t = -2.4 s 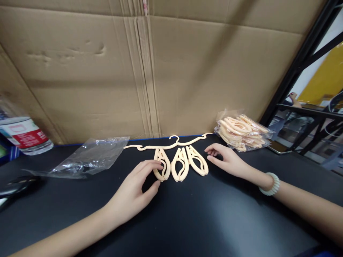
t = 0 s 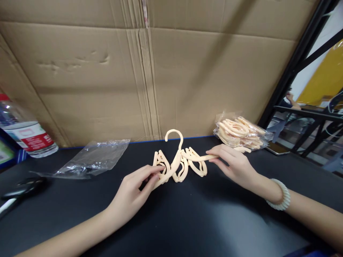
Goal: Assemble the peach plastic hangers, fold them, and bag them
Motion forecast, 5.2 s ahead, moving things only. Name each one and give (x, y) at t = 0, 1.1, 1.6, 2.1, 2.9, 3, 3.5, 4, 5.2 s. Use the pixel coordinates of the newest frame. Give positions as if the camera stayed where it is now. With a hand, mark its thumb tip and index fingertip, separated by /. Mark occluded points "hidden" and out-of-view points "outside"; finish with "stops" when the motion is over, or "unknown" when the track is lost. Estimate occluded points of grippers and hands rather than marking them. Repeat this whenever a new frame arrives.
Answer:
peach plastic folding hanger: (178, 157) (179, 153) (182, 165) (186, 191) (185, 193) (185, 191) (188, 194) (214, 150) (204, 160)
left hand: (158, 175)/(165, 171) (155, 168)/(158, 162) (154, 166)/(154, 159) (169, 179)/(165, 168) (176, 197)/(178, 186) (176, 196)/(178, 185) (175, 202)/(182, 183) (172, 205)/(182, 187) (171, 213)/(177, 189)
right hand: (212, 159)/(206, 155) (216, 152)/(211, 144) (213, 156)/(209, 148) (207, 171)/(211, 160) (209, 213)/(187, 183) (208, 211)/(188, 182) (208, 205)/(190, 189) (219, 149)/(213, 147) (206, 200)/(191, 172)

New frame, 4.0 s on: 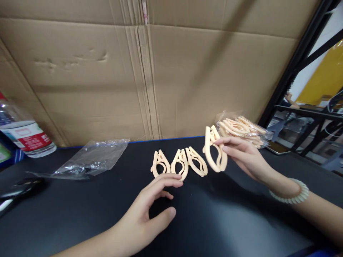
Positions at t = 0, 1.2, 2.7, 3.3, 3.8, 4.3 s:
peach plastic folding hanger: (215, 150) (205, 160) (208, 147) stops
peach plastic folding hanger: (197, 162) (192, 161) (192, 144) stops
peach plastic folding hanger: (160, 163) (158, 164) (158, 150) stops
clear plastic bag: (89, 159) (89, 159) (176, 175) (187, 184) (196, 192) (200, 210)
left hand: (173, 206)/(183, 187) (171, 214)/(177, 189) (171, 208)/(183, 200) (174, 220)/(182, 196) (159, 215)/(172, 202) (178, 248)/(196, 215)
right hand: (220, 149)/(213, 146) (207, 201)/(192, 172) (210, 158)/(207, 161) (206, 175)/(219, 176) (213, 161)/(203, 155) (205, 169)/(197, 159)

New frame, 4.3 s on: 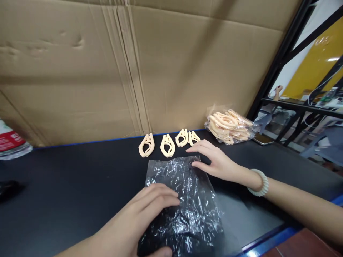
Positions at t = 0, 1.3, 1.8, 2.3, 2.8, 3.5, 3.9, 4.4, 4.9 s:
peach plastic folding hanger: (194, 138) (197, 156) (200, 147) (213, 131) (195, 156) (195, 161) (190, 191) (185, 176) (182, 170)
clear plastic bag: (181, 203) (166, 182) (167, 179) (170, 179) (169, 182) (172, 187) (170, 190) (168, 187) (167, 187)
left hand: (164, 240)/(182, 207) (151, 198)/(172, 194) (155, 200)/(172, 191) (151, 203)/(175, 197) (156, 207)/(174, 197) (152, 211)/(178, 195) (153, 210)/(176, 189) (156, 214)/(180, 191) (156, 214)/(182, 193)
right hand: (193, 162)/(186, 153) (213, 151)/(195, 146) (212, 143)/(206, 144) (232, 129)/(234, 122) (208, 157)/(205, 156) (213, 160)/(210, 157) (219, 202)/(206, 202) (199, 208)/(201, 212) (194, 186)/(189, 181)

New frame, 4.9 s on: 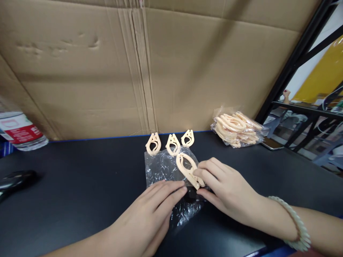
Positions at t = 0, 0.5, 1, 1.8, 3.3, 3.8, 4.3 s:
peach plastic folding hanger: (189, 170) (187, 169) (189, 177) stops
peach plastic folding hanger: (188, 138) (188, 138) (188, 138) (192, 142) (175, 184) (163, 169) (158, 171)
clear plastic bag: (176, 186) (177, 187) (180, 193) (179, 194) (171, 194) (171, 192) (176, 198)
left hand: (163, 212)/(189, 193) (163, 211)/(188, 193) (161, 213)/(188, 201) (164, 211)/(186, 204) (162, 203)/(183, 196) (162, 203)/(182, 196) (165, 205)/(184, 202)
right hand: (200, 187)/(196, 182) (202, 208)/(196, 196) (217, 217)/(209, 205) (201, 142)/(190, 140) (181, 221)/(174, 213) (177, 213)/(169, 200) (184, 153)/(180, 154)

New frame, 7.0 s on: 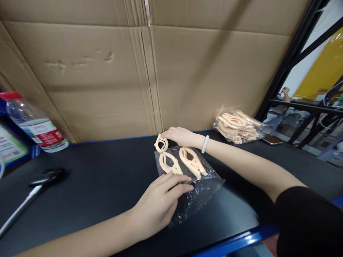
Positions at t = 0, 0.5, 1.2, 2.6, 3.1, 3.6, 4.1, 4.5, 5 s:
peach plastic folding hanger: (192, 162) (192, 162) (192, 162) (191, 162) (190, 161) (190, 161) (188, 159) (171, 153) (166, 159)
peach plastic folding hanger: (161, 143) (170, 140) (234, 182) (169, 162) (169, 162) (168, 161) (165, 157) (146, 164) (156, 179)
clear plastic bag: (186, 180) (185, 178) (186, 179) (184, 174) (183, 167) (183, 167) (181, 168) (164, 167) (157, 175)
left hand: (174, 193)/(194, 190) (173, 194)/(192, 190) (175, 186)/(192, 181) (156, 203)/(167, 190) (169, 179)/(164, 188) (167, 181)/(166, 181) (171, 184)/(186, 174) (173, 182)/(180, 169) (169, 177)/(177, 156)
right hand: (172, 139)/(160, 138) (179, 136)/(174, 137) (254, 175)/(252, 174) (223, 188)/(210, 176) (207, 165)/(212, 168) (205, 171)/(212, 172) (202, 165)/(201, 160) (202, 157)/(201, 156) (202, 157)/(201, 157)

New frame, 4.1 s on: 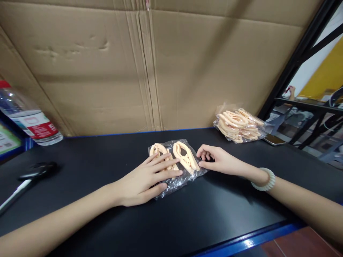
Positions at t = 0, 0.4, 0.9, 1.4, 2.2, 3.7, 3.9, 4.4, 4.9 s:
peach plastic folding hanger: (185, 157) (167, 151) (162, 157) (156, 158) (158, 173) (157, 176) (159, 179) (162, 173) (158, 165)
peach plastic folding hanger: (160, 154) (140, 161) (149, 179) (136, 187) (185, 176) (185, 177) (185, 177) (186, 177) (179, 175)
clear plastic bag: (177, 166) (159, 165) (151, 174) (149, 175) (168, 172) (168, 178) (169, 178) (171, 178) (167, 174)
left hand: (166, 183)/(182, 174) (167, 182)/(176, 168) (163, 176)/(173, 154) (149, 171)/(160, 155) (152, 145)/(150, 142) (148, 158)/(156, 158) (165, 169)/(168, 154) (180, 190)/(180, 163) (169, 183)/(175, 164)
right hand: (199, 164)/(199, 159) (200, 155)/(199, 155) (200, 156)/(199, 156) (199, 166)/(195, 165) (196, 154)/(192, 150) (203, 159)/(186, 157) (202, 160)/(186, 160) (200, 160)/(186, 160) (203, 152)/(191, 147)

